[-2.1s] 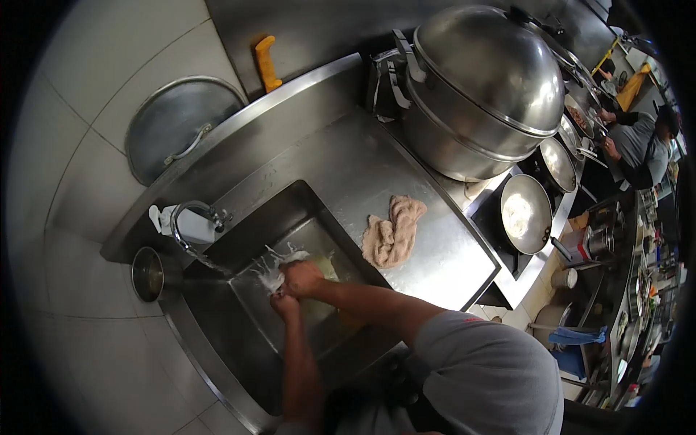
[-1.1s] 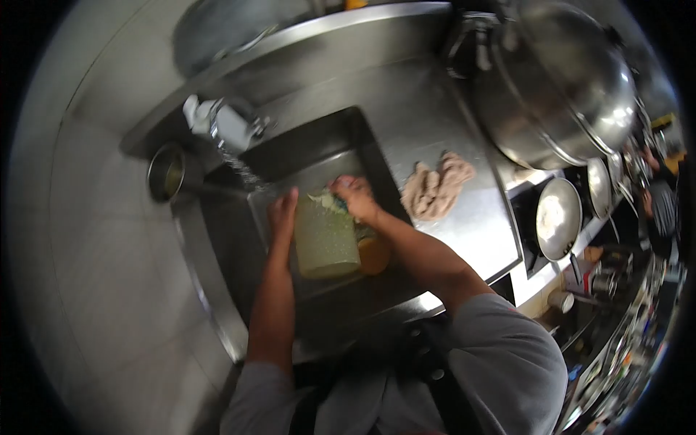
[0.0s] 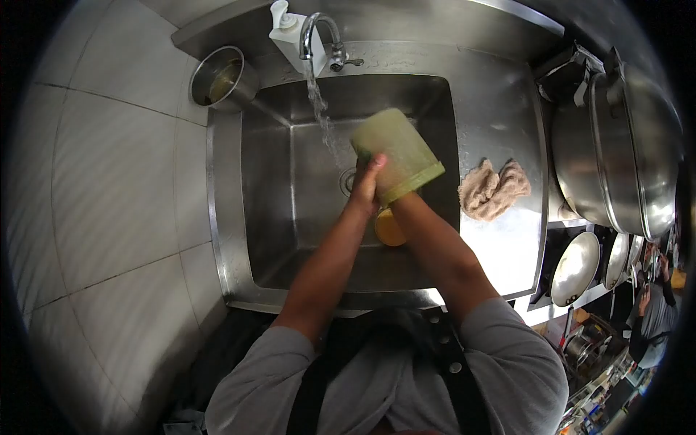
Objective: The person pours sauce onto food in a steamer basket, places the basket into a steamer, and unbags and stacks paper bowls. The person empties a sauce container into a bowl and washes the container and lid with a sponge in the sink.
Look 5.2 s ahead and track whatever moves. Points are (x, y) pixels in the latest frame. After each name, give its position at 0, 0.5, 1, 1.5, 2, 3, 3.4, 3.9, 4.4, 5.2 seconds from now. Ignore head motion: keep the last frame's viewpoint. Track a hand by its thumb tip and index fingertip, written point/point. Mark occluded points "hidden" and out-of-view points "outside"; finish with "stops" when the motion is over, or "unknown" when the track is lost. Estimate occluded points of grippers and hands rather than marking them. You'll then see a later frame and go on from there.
translucent plastic sauce container: (396, 156) (382, 127) (406, 162) (387, 175) (384, 181) (372, 174) (372, 171) (372, 171) (364, 164) (389, 164)
green and white sponge: (367, 154) (370, 190) (361, 188) (351, 187) hidden hidden hidden (324, 173) hidden hidden
left hand: (374, 153)/(381, 147) (354, 130)/(366, 122) (381, 164)/(374, 148) (382, 186)/(348, 168) (372, 196)/(346, 170) (360, 182)/(344, 162) (355, 176)/(334, 154) (349, 191)/(348, 163) (344, 170)/(333, 153) (366, 185)/(353, 155)
right hand: (358, 160)/(360, 143) (363, 163)/(367, 142) (368, 165)/(366, 146) (356, 194)/(361, 164) (352, 204)/(347, 175) (351, 194)/(346, 168) (342, 193)/(338, 166) (350, 176)/(334, 156) (346, 191)/(339, 162) (363, 156)/(344, 145)

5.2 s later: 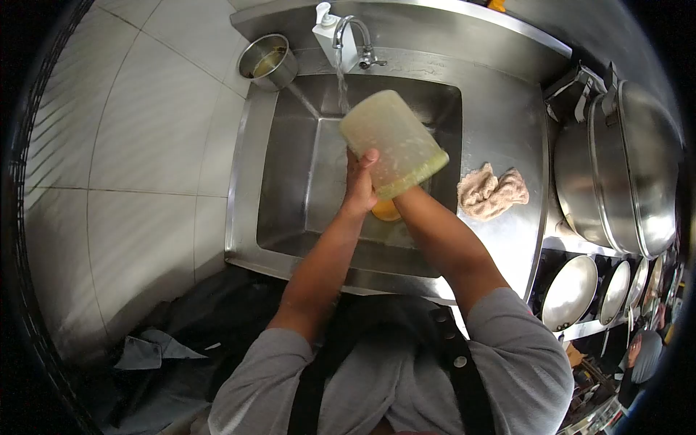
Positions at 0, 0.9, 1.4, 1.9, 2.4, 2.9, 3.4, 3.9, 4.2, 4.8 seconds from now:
translucent plastic sauce container: (394, 144) (379, 132) (365, 117) (337, 115) (362, 158) (382, 175) (369, 173) (361, 167) (376, 165) (413, 142)
green and white sponge: hidden (347, 136) (347, 141) (366, 162) (415, 162) (414, 170) (407, 186) (393, 186) (407, 171) (412, 164)
left hand: (369, 152)/(365, 134) (369, 154)/(360, 135) (324, 149)/(346, 133) (359, 150)/(322, 128) (309, 143)/(347, 147) (379, 215)/(359, 161) (363, 195)/(339, 148) (337, 170)/(350, 169) (361, 177)/(338, 151) (383, 202)/(376, 189)
right hand: (375, 139)/(360, 128) (343, 157)/(345, 135) (357, 136)/(350, 126) (383, 123)/(372, 123) (399, 153)/(404, 155) (411, 132)/(417, 153) (407, 154)/(413, 167) (380, 179)/(386, 173) (391, 165)/(401, 167) (401, 168)/(412, 158)

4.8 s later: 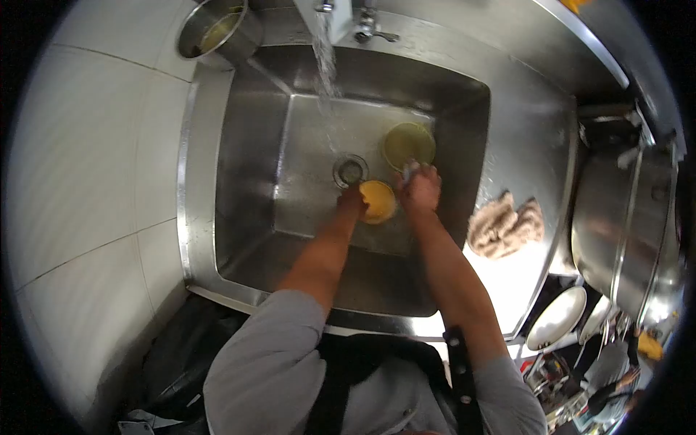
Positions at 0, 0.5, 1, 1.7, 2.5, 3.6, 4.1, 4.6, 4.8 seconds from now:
round orange lid: (376, 202) (357, 192) (360, 181) (443, 314) (432, 414) (419, 423) (427, 415) (435, 416) (431, 411)
green and white sponge: (410, 172) (424, 230) (428, 240) (383, 176) (392, 235) (382, 226) (375, 224) (388, 212) (407, 187)
left hand: (368, 205)/(359, 188) (344, 190)/(338, 179) (356, 182)/(344, 171) (373, 197)/(369, 176) (353, 218)/(397, 208) (341, 198)/(342, 181) (348, 195)/(346, 181) (374, 227)/(376, 201) (368, 225)/(369, 200)
right hand: (396, 176)/(410, 163) (408, 230)/(420, 214) (412, 241)/(424, 224) (386, 175)/(397, 154) (391, 243)/(397, 215) (366, 235)/(385, 218) (371, 231)/(381, 212) (382, 218)/(389, 197) (399, 189)/(404, 173)

